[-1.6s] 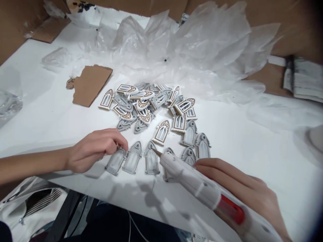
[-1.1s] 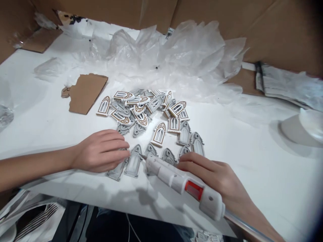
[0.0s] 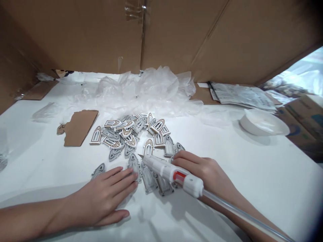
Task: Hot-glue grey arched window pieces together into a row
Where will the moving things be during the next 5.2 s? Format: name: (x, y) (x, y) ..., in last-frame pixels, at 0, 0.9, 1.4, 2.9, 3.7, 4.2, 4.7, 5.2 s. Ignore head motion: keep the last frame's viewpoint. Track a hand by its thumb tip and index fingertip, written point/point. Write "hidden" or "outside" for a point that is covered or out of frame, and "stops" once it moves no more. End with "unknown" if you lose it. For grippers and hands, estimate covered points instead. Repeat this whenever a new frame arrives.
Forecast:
white hot glue gun: (172, 174) (168, 176) (167, 175) (170, 169) (171, 156) (169, 160) stops
left hand: (128, 210)/(138, 185) (129, 197)/(140, 179) (130, 196)/(140, 179) (129, 197)/(139, 179) (88, 140)/(87, 147) (80, 132)/(79, 140) stops
right hand: (177, 169)/(172, 170) (174, 168)/(172, 171) (175, 168)/(175, 173) (173, 167)/(176, 173) (171, 164)/(179, 166) (175, 171)/(181, 172) (175, 172)/(179, 173) (175, 171)/(179, 173)

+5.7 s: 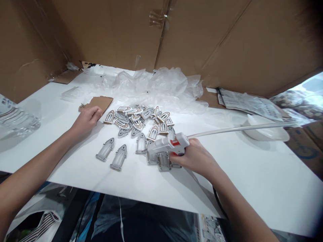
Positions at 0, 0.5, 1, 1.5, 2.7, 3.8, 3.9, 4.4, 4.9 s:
white hot glue gun: (170, 145) (172, 141) (173, 137) (169, 134) (165, 138) stops
grey arched window piece: (105, 149) (107, 148) (121, 143) hidden (123, 146) stops
grey arched window piece: (119, 157) (119, 157) (132, 147) (141, 144) stops
left hand: (101, 111)/(98, 118) (104, 168)/(122, 141) (130, 160)/(132, 135) (137, 158)/(140, 132) (127, 142)/(128, 135) (128, 146)/(125, 145) (126, 143)/(126, 145) (125, 132)/(118, 138) (128, 149)/(131, 138)
right hand: (173, 154)/(177, 154) (175, 151)/(181, 153) (175, 147)/(182, 151) (174, 144)/(176, 146) (169, 146)/(171, 144) stops

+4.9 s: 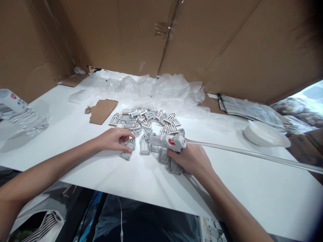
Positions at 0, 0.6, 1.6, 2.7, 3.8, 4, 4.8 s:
left hand: (132, 151)/(135, 140) (126, 130)/(134, 132) (132, 147)/(135, 144) (132, 152)/(136, 145) (128, 149)/(135, 145) stops
right hand: (172, 149)/(174, 147) (172, 149)/(174, 147) (171, 149)/(174, 147) (173, 150)/(175, 148) (173, 149)/(174, 147) (172, 149)/(174, 147) (175, 154)/(178, 155)

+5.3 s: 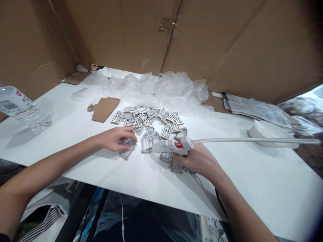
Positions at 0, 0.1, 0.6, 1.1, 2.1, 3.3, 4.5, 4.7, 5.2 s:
white hot glue gun: (174, 145) (174, 145) (173, 145) (176, 146) (179, 142) (162, 151) stops
grey arched window piece: (128, 150) (128, 150) (128, 150) (128, 150) (130, 149) (136, 149) stops
left hand: (130, 148)/(136, 143) (131, 148)/(136, 143) (130, 148)/(136, 144) (130, 148)/(136, 144) (128, 156)/(136, 140) (132, 130)/(127, 136) (134, 156)/(139, 154) stops
right hand: (178, 153)/(180, 155) (178, 154)/(180, 155) (178, 153)/(181, 155) (179, 153)/(181, 155) (178, 149)/(184, 152) (165, 154)/(174, 156) stops

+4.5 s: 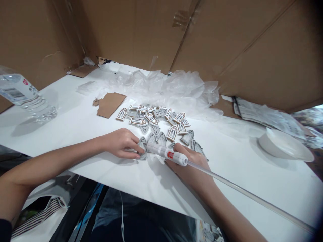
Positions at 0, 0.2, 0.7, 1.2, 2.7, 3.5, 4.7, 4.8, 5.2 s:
white hot glue gun: (167, 153) (168, 153) (168, 154) (168, 154) (171, 156) (172, 157) (236, 139) (245, 144) (255, 162)
left hand: (139, 156)/(144, 154) (139, 156)/(144, 155) (140, 155)/(143, 155) (140, 155)/(142, 155) (140, 156)/(133, 153) (140, 156)/(133, 153) (141, 141)/(135, 143) (140, 135)/(135, 141) (142, 137)/(137, 140)
right hand: (172, 156)/(179, 158) (172, 156)/(178, 158) (172, 156)/(178, 158) (173, 155)/(178, 158) (174, 161)/(180, 162) (174, 162)/(180, 161) (206, 144)/(217, 150) (218, 146)/(227, 151) (256, 165)/(250, 163)

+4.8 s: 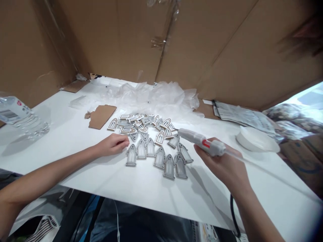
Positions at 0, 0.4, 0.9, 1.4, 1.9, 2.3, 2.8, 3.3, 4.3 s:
white hot glue gun: (202, 142) (212, 152) (213, 153) (214, 158) (213, 161) stops
grey arched window piece: (131, 156) (131, 156) (130, 156) (139, 151) (140, 151) (139, 153) (139, 155) (149, 147) (150, 148)
grey arched window piece: (141, 149) (141, 149) (141, 149) (142, 148) (141, 149) (141, 151) (140, 155) (149, 149) (149, 149)
grey arched window piece: (180, 166) (180, 166) (180, 166) (180, 166) (180, 166) (180, 166) (180, 166) (180, 166) (167, 167)
grey arched window piece: (185, 153) (185, 153) (185, 153) (185, 153) (183, 152) (183, 153) (177, 138) (180, 147) (167, 162)
grey arched window piece: (174, 141) (174, 141) (174, 141) (174, 141) (174, 141) (174, 141) (174, 141) (180, 151) (168, 165)
left hand: (129, 142)/(124, 148) (130, 144)/(127, 147) (132, 167)/(137, 144) (141, 163)/(144, 139) (141, 162)/(147, 139) (141, 163)/(149, 142) (141, 164)/(150, 143) (151, 157)/(159, 138) (149, 158)/(157, 144)
right hand: (196, 146)/(204, 150) (232, 160)/(227, 159) (221, 160)/(222, 152) (221, 165)/(216, 148) (189, 166)/(179, 143) (189, 168)/(177, 145) (177, 149)/(175, 129) (180, 160)/(174, 137) (170, 183)/(166, 159)

